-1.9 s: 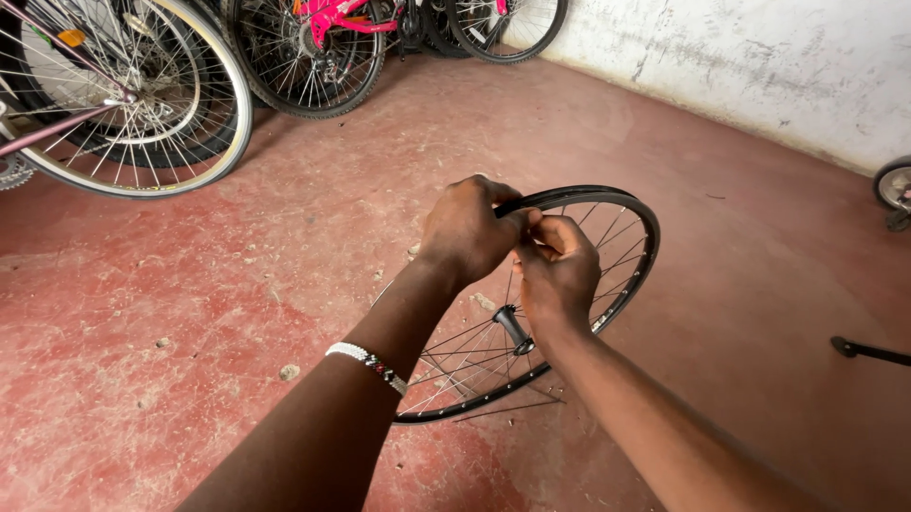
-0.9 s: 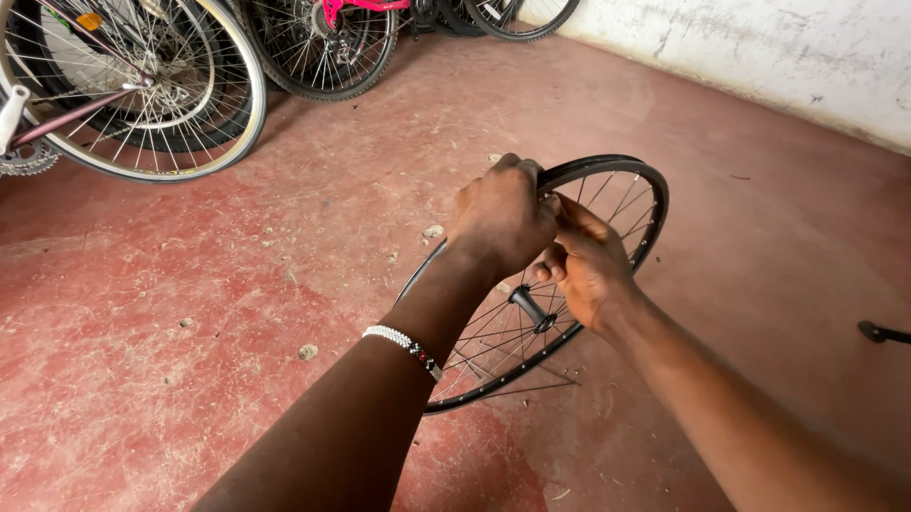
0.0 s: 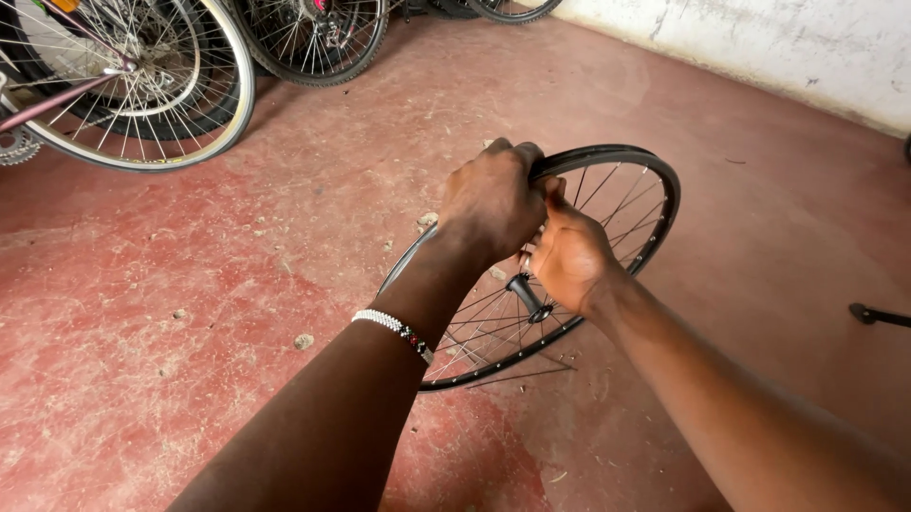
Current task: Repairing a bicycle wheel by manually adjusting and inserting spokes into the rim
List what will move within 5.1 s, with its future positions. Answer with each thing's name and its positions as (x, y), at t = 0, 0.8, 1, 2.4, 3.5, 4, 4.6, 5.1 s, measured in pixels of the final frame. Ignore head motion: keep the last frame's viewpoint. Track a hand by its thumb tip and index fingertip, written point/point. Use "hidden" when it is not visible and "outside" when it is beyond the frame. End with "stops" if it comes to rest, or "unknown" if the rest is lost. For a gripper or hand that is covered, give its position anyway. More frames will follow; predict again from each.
left hand: (535, 194)/(536, 180) (551, 214)/(568, 181) (538, 205)/(562, 178) (563, 207)/(560, 187) (532, 207)/(537, 182) (548, 216)/(529, 181) (548, 216)/(533, 189) (536, 202)/(527, 187)
right hand: (552, 172)/(530, 182) (561, 200)/(568, 215) (559, 191)/(560, 218) (544, 208)/(549, 219) (534, 227)/(534, 226) (529, 234)/(531, 226) (513, 231)/(526, 221) (513, 218)/(525, 203)

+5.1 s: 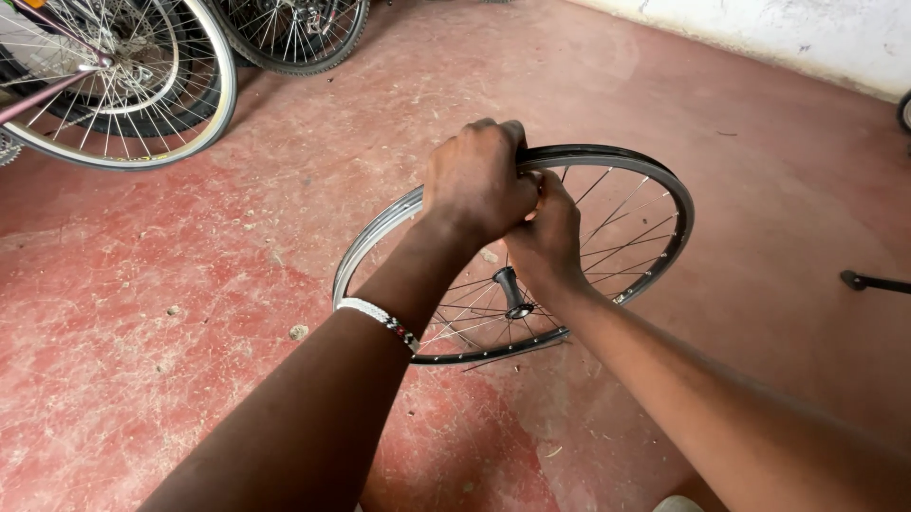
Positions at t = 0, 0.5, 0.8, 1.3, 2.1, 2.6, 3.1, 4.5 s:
left hand: (522, 182)/(513, 167) (532, 178)/(532, 169) (529, 179)/(535, 174) (514, 185)/(515, 158) (525, 162)/(507, 152) (526, 185)/(536, 163) (534, 205)/(545, 178) (530, 199)/(527, 157)
right hand: (499, 199)/(511, 183) (501, 194)/(519, 190) (511, 199)/(505, 228) (523, 199)/(509, 197) (509, 212)/(492, 192) (525, 198)/(502, 193) (543, 194)/(544, 189) (535, 184)/(546, 194)

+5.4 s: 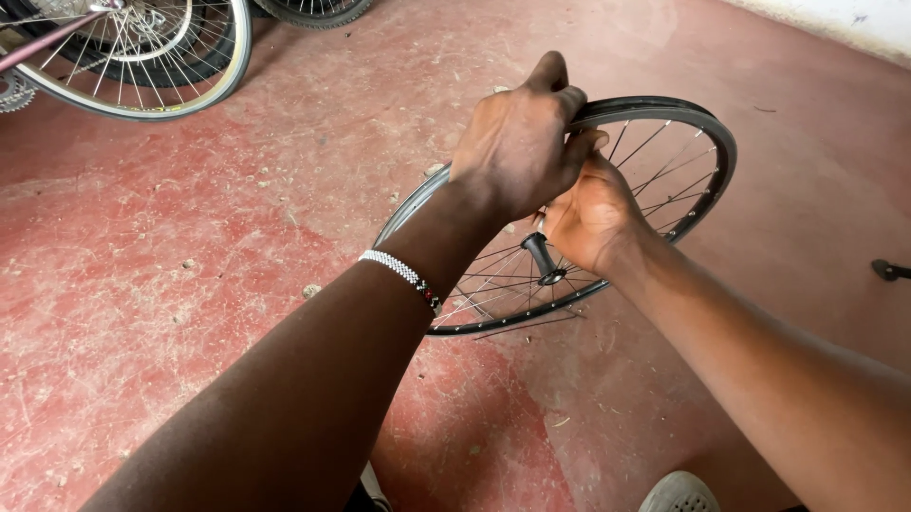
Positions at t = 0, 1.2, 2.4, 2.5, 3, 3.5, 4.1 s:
left hand: (588, 133)/(564, 125) (561, 153)/(568, 145) (579, 132)/(573, 122) (577, 136)/(571, 122) (575, 132)/(573, 121) (584, 148)/(592, 130) (581, 147)/(593, 120)
right hand: (567, 139)/(558, 149) (573, 165)/(594, 175) (581, 134)/(572, 138) (580, 135)/(577, 139) (585, 131)/(535, 139) (578, 147)/(576, 157) (582, 136)/(606, 173)

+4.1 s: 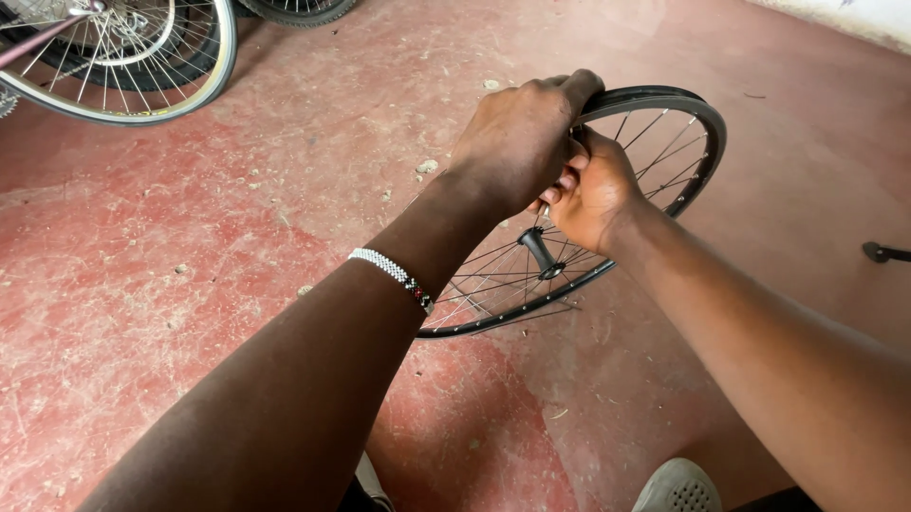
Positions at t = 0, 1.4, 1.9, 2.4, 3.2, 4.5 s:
left hand: (569, 136)/(580, 108) (555, 118)/(546, 103) (582, 140)/(569, 129) (577, 150)/(586, 108) (555, 152)/(573, 117) (573, 140)/(571, 117)
right hand: (570, 124)/(595, 161) (561, 143)/(575, 144) (571, 133)/(584, 134) (560, 123)/(573, 124) (556, 128)/(565, 127) (561, 131)/(569, 130)

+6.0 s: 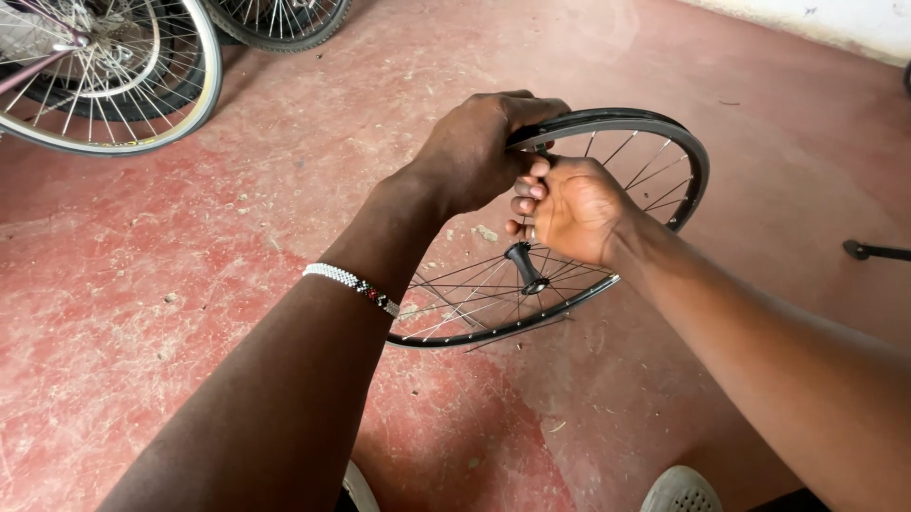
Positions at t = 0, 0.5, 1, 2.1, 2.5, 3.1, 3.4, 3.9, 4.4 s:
left hand: (531, 165)/(571, 123) (523, 152)/(542, 114) (532, 140)/(498, 132) (537, 147)/(532, 149) (519, 174)/(545, 147) (528, 164)/(548, 140) (524, 166)/(554, 128) (535, 175)/(550, 142) (523, 172)/(531, 137)
right hand: (537, 174)/(546, 169) (521, 161)/(539, 174) (525, 183)/(533, 190) (524, 168)/(515, 157) (526, 167)/(511, 150) (532, 171)/(538, 171) (530, 167)/(553, 182) (539, 180)/(557, 181) (537, 159)/(549, 167)

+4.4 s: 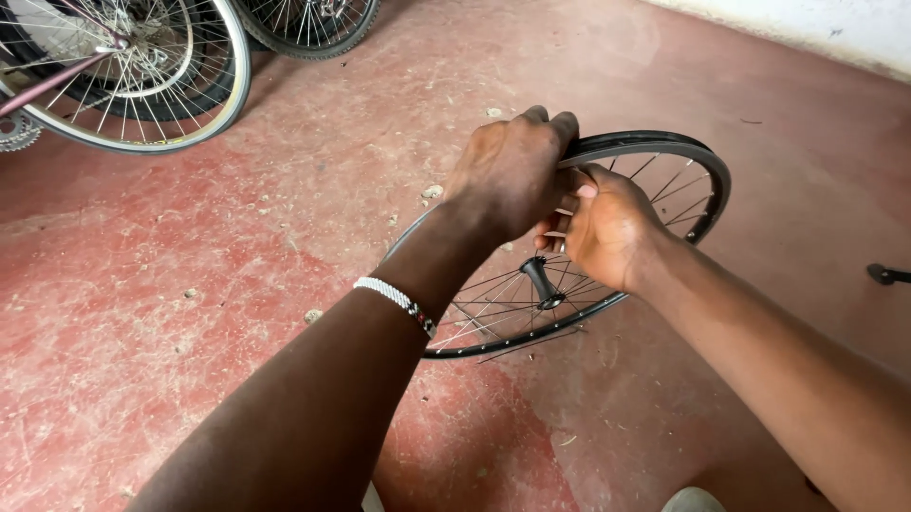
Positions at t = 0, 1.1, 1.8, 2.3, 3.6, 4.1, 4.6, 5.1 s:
left hand: (552, 187)/(561, 152) (587, 175)/(557, 147) (583, 185)/(593, 159) (549, 178)/(577, 136) (564, 180)/(553, 147) (587, 179)/(571, 156) (548, 193)/(557, 157) (555, 190)/(563, 154)
right hand: (568, 175)/(580, 184) (567, 180)/(555, 185) (566, 175)/(573, 172) (541, 218)/(548, 171) (558, 183)/(544, 183) (560, 172)/(548, 175) (558, 166)/(554, 185) (567, 156)/(539, 179)

